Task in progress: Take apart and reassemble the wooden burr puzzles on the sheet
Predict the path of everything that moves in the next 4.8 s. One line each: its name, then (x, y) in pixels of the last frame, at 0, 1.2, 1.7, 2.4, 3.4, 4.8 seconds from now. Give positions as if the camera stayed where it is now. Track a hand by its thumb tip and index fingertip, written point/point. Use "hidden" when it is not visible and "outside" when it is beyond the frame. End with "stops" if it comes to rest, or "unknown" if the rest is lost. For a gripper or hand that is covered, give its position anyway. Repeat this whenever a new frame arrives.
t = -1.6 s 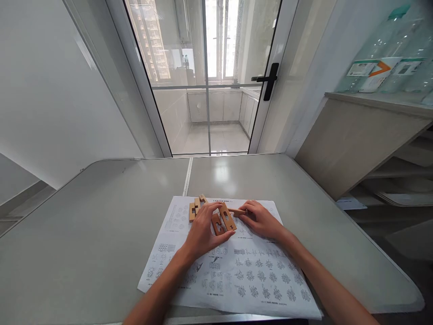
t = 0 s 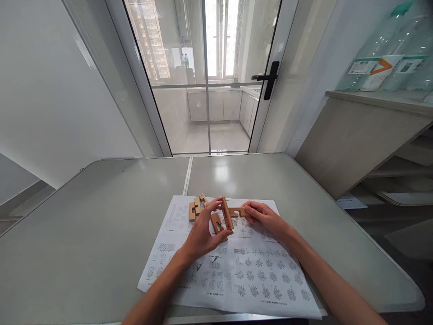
dark wooden slotted puzzle piece: (227, 214) (227, 215) (230, 218) (232, 222) (239, 211) (244, 203)
dark wooden notched puzzle piece: (237, 212) (236, 213) (232, 217) (231, 219) (232, 209) (238, 201)
dark wooden notched puzzle piece: (217, 224) (217, 224) (217, 224) (217, 224) (217, 224) (227, 227)
left hand: (230, 231)/(223, 204) (230, 232)/(224, 205) (232, 237)/(227, 212) (233, 242)/(231, 212) (229, 231)/(224, 207) (224, 234)/(224, 228)
right hand: (245, 207)/(244, 216) (244, 207)/(241, 216) (241, 210)/(239, 219) (236, 215)/(234, 222) (244, 204)/(241, 211) (249, 198)/(245, 207)

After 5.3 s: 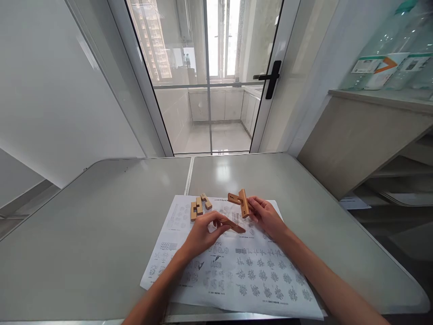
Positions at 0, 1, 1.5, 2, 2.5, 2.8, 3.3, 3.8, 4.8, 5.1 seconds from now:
dark wooden slotted puzzle piece: (244, 203) (236, 207) (235, 210) (235, 210) (236, 210) (236, 210) (235, 210) (235, 210) (232, 209) (232, 208)
dark wooden notched puzzle piece: (237, 200) (230, 203) (229, 205) (229, 207) (229, 206) (229, 205) (228, 205) (227, 206) stops
dark wooden notched puzzle piece: (233, 226) (230, 223) (232, 222) (231, 220) stops
left hand: (230, 226)/(229, 225) (225, 225)/(231, 223) (227, 225)/(222, 223) (229, 221)/(228, 217) (228, 219)/(226, 215) (227, 218)/(228, 216) (226, 217)/(227, 216) (228, 219)/(230, 218) (231, 224)/(230, 224) (226, 222)/(225, 226)
right hand: (249, 198)/(246, 206) (241, 209)/(242, 213) (240, 211)/(239, 215) (237, 215)/(234, 218) (238, 216)/(238, 226) (237, 216)/(235, 224) (236, 218)/(236, 227) (237, 218)/(239, 227) (238, 216)/(231, 216) (237, 215)/(232, 219)

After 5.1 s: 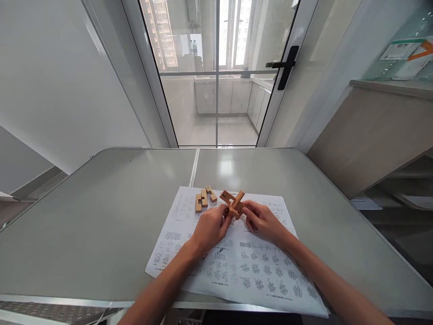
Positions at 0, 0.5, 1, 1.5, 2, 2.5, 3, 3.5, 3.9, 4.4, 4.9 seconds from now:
dark wooden slotted puzzle piece: (237, 201) (236, 202) (237, 203) (238, 205) (241, 204) (238, 207) (235, 209) (232, 211) (232, 211) (229, 208) (230, 206)
left hand: (230, 215)/(229, 218) (225, 213)/(226, 221) (225, 215)/(226, 222) (224, 215)/(227, 219) (235, 218)/(231, 210) (244, 222)/(233, 213) (244, 223)/(232, 200) (244, 225)/(235, 205) (242, 226)/(232, 198) (240, 223)/(230, 196) (237, 213)/(227, 193)
right hand: (243, 208)/(237, 212) (241, 210)/(239, 216) (241, 210)/(240, 219) (240, 212)/(241, 222) (243, 208)/(239, 213) (240, 212)/(236, 219) (238, 217)/(236, 222) (237, 218)/(237, 226) (237, 219)/(240, 226) (236, 218)/(238, 224) (235, 215)/(236, 221)

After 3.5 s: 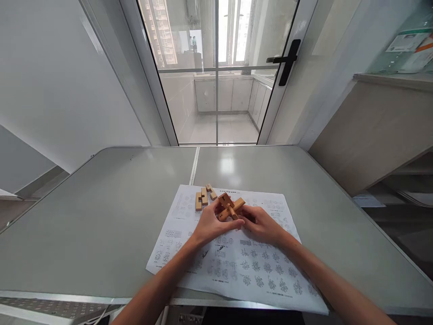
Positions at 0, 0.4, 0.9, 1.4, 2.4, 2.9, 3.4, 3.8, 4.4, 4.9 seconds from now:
dark wooden slotted puzzle piece: (232, 209) (232, 209) (229, 206) (229, 204) (278, 185) stops
dark wooden notched puzzle piece: (228, 202) (228, 202) (226, 200) (226, 199) (276, 181) stops
dark wooden notched puzzle piece: (232, 212) (232, 212) (229, 211) (231, 207) (271, 188) stops
light wooden notched block: (198, 201) (198, 201) (198, 201) (198, 201) (198, 201) hidden hidden hidden (228, 216) (220, 216)
light wooden notched block: (204, 196) (204, 196) (204, 196) (204, 196) (204, 196) hidden hidden hidden (231, 217) (230, 216)
light wooden notched block: (212, 191) (212, 191) (212, 191) (212, 191) (212, 191) (212, 191) (213, 192) (215, 199) (239, 227) (233, 230)
left hand: (244, 223)/(235, 203) (242, 224)/(232, 196) (239, 221)/(230, 194) (237, 211)/(227, 191) (235, 210)/(232, 202) (217, 203)/(216, 192) (219, 204)/(217, 189) (221, 206)/(221, 194) (236, 233)/(240, 203) (218, 225)/(230, 203)
right hand: (236, 216)/(236, 223) (237, 217)/(240, 224) (236, 216)/(238, 222) (235, 213)/(236, 219) (272, 185)/(272, 190) (255, 191)/(258, 199) (246, 198)/(249, 205) (245, 199)/(248, 206) (241, 204)/(244, 210) (240, 209)/(242, 212)

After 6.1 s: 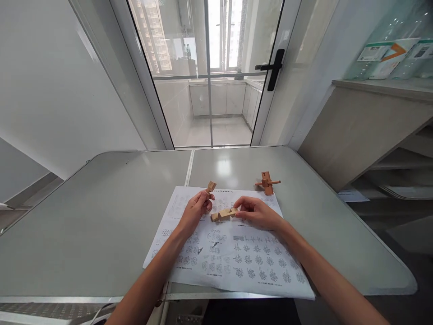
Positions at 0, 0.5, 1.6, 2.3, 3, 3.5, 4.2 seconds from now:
light wooden notched block: (210, 190) (222, 197) (226, 199) (226, 200) (225, 200) (222, 203) (223, 205)
light wooden notched block: (228, 212) (232, 200) (227, 205) stops
left hand: (208, 191)/(213, 196) (221, 200)/(225, 198) (231, 213)/(228, 196) (232, 216)/(229, 198) (231, 214)/(229, 199) (225, 205)/(229, 201) (223, 202)/(228, 203)
right hand: (234, 214)/(235, 212) (237, 204)/(240, 203) (234, 208)/(237, 204) (234, 208)/(237, 204) (234, 208)/(237, 206) (232, 210)/(237, 207) (231, 212)/(235, 209)

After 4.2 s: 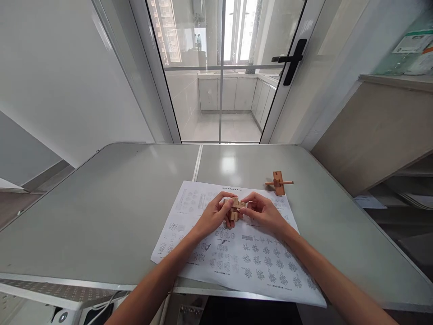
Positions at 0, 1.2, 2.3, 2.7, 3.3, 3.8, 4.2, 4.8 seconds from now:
light wooden notched block: (234, 202) (235, 201) (235, 201) (233, 198) (226, 199) (224, 197) (222, 196) (226, 198)
light wooden notched block: (238, 204) (234, 206) (235, 204) (233, 200) (227, 194) (224, 192) (222, 192) (226, 194)
light wooden notched block: (233, 220) (233, 220) hidden hidden (236, 220) (242, 208) (241, 206) (246, 201)
left hand: (233, 199)/(237, 200) (243, 213)/(240, 201) (245, 221)/(240, 201) (243, 213)/(237, 196) (239, 205)/(231, 192) (235, 201)/(227, 190) (235, 199)/(226, 190) (237, 204)/(229, 191)
right hand: (241, 209)/(244, 206) (241, 208)/(243, 206) (242, 206)/(244, 207) (242, 203)/(243, 202) (234, 227)/(231, 218) (241, 206)/(239, 213) (243, 202)/(244, 213) (249, 195)/(247, 208)

